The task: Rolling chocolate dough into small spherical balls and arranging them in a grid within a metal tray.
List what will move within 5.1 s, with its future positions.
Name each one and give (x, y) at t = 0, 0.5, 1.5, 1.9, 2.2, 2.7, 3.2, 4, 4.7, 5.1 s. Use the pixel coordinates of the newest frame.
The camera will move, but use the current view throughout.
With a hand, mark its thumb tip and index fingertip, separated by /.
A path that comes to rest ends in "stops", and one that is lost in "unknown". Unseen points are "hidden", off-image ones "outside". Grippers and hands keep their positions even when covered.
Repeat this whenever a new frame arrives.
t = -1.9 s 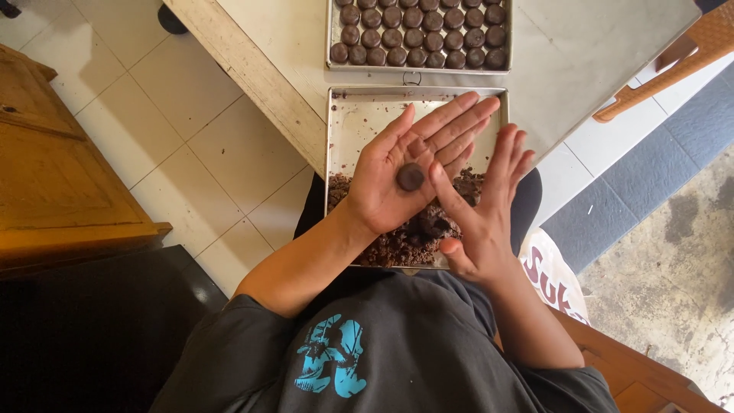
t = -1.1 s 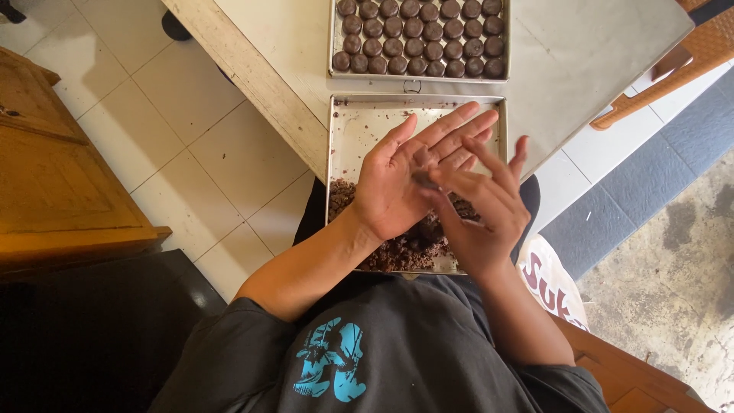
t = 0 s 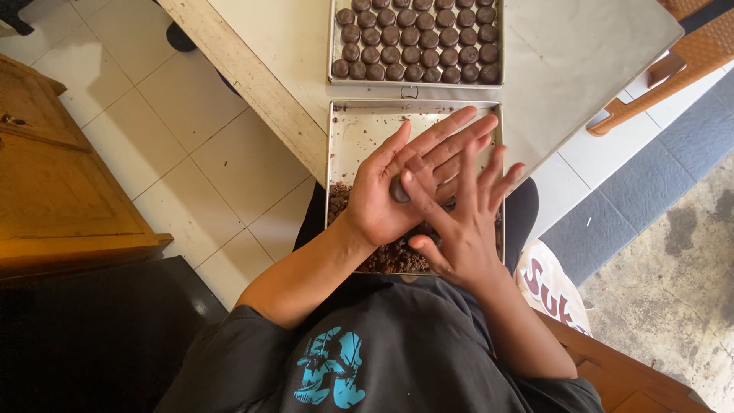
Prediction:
chocolate dough ball: (400, 189) (405, 196) outside outside hidden hidden hidden hidden hidden hidden
chocolate dough ball: hidden hidden hidden hidden hidden hidden hidden (426, 147) (438, 131) (441, 140)
left hand: (409, 124)/(472, 112) (411, 131)/(474, 126) (369, 119)/(385, 101) (367, 121)/(379, 106) (367, 124)/(379, 112) (369, 129)/(381, 115) (372, 130)/(385, 117) (386, 112)/(407, 102) (394, 117)/(411, 105) (394, 118)/(413, 106)
right hand: (421, 247)/(413, 176) (397, 200)/(398, 179) outside outside (450, 221)/(426, 182) (469, 239)/(459, 196) (482, 206)/(465, 199) (430, 137)/(415, 147) (433, 139)/(421, 139) (427, 154)/(426, 153)

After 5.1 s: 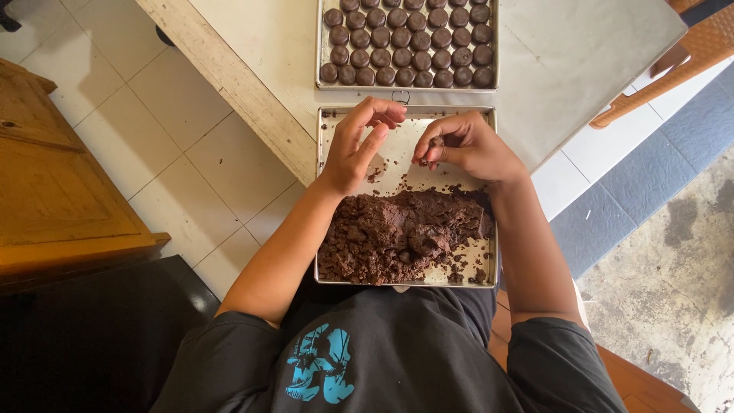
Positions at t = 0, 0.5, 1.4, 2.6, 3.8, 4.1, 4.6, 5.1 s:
chocolate dough ball: (435, 146) (415, 149) (414, 125) (425, 126) (451, 175) (459, 189) (455, 193) (427, 193)
left hand: (385, 125)/(405, 111) (402, 138)/(409, 114) (406, 136)/(404, 110) (429, 226)/(431, 225) (427, 216)/(422, 198) (426, 214)/(427, 205) (424, 236)/(418, 222) (402, 126)/(459, 107)
right hand: (420, 160)/(419, 159) (419, 145)/(410, 147) (410, 145)/(405, 113) (419, 132)/(420, 119) (425, 216)/(418, 210) (450, 197)/(444, 184) (454, 194)/(452, 180) (404, 201)/(392, 200)

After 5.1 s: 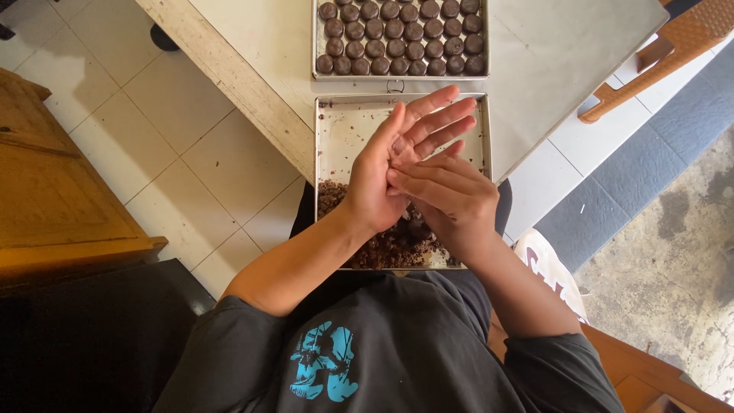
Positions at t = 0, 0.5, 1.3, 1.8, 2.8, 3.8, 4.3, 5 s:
chocolate dough ball: (424, 173) (392, 171) hidden hidden (408, 164) hidden hidden hidden
left hand: (398, 105)/(453, 87) (390, 100)/(453, 89) (398, 100)/(462, 97) (406, 112)/(469, 111) (389, 97)/(455, 89) (381, 97)/(446, 79) (404, 114)/(464, 107) (411, 119)/(470, 120)
right hand: (402, 180)/(390, 179) (403, 183)/(391, 158) (395, 217)/(385, 190) (409, 202)/(393, 174) (405, 182)/(423, 137) (393, 226)/(384, 196) (410, 199)/(405, 168) (389, 228)/(377, 203)

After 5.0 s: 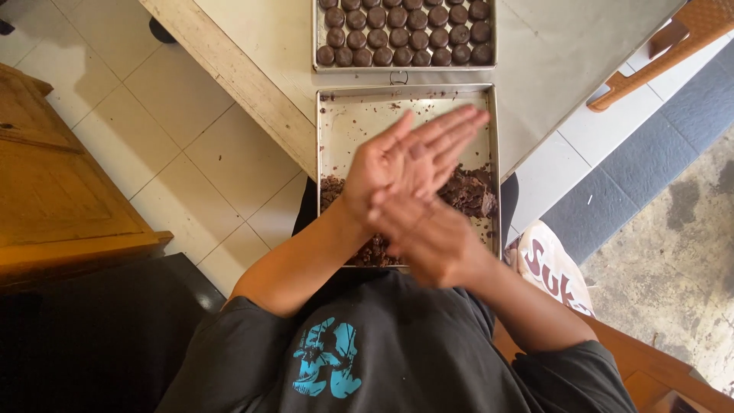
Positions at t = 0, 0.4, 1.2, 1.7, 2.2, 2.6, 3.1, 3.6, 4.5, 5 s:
chocolate dough ball: hidden (421, 158) (418, 159) (417, 160) (417, 157) (417, 154) (401, 170) (408, 174) (397, 175) (394, 178)
left hand: (416, 115)/(478, 114) (410, 104)/(471, 102) (404, 107)/(470, 105) (411, 107)/(476, 105) (397, 94)/(462, 88) (397, 103)/(459, 92) (398, 109)/(459, 100) (404, 109)/(465, 98) (394, 102)/(461, 93) (392, 99)/(466, 86)
right hand: (394, 228)/(381, 203) (435, 178)/(414, 153) (394, 219)/(382, 203) (427, 193)/(415, 167) (401, 218)/(400, 187) (427, 207)/(422, 166) (413, 223)/(400, 180) (423, 229)/(410, 185) (435, 231)/(422, 166) (423, 244)/(397, 176)

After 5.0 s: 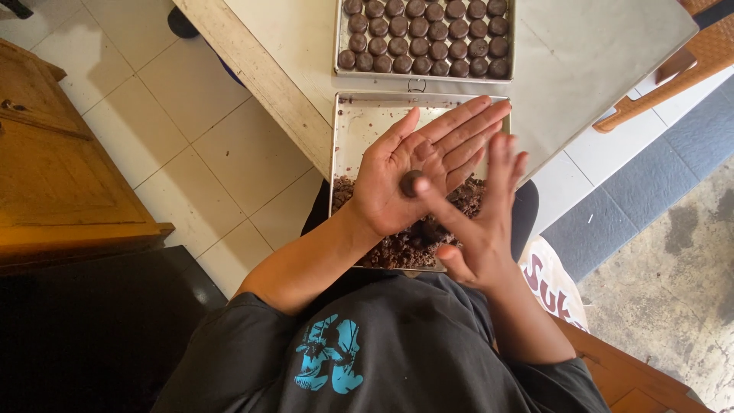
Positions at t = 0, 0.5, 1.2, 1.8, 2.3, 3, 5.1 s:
left hand: (417, 107)/(487, 99) (406, 109)/(477, 101) (397, 106)/(464, 95) (394, 110)/(461, 97) (404, 114)/(467, 99) (408, 113)/(475, 94) (385, 80)/(395, 60)
right hand: (438, 249)/(414, 182) (427, 244)/(412, 173) (417, 236)/(419, 164) (417, 238)/(415, 170) (428, 215)/(419, 155) (413, 240)/(406, 168) unknown

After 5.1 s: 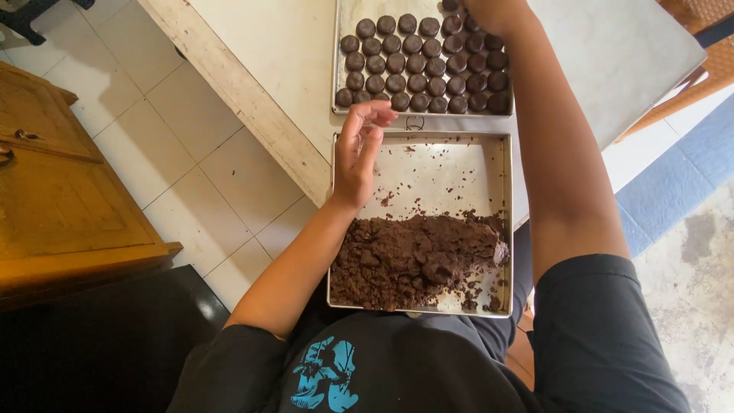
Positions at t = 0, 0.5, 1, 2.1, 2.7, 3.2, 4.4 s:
lump of chocolate dough: hidden hidden hidden hidden (462, 209) (473, 200) (475, 206)
left hand: (381, 126)/(391, 105) (377, 126)/(391, 107) (376, 130)/(389, 112) (380, 141)/(392, 121) (377, 142)/(389, 123) (393, 162)/(412, 141) (377, 148)/(398, 136)

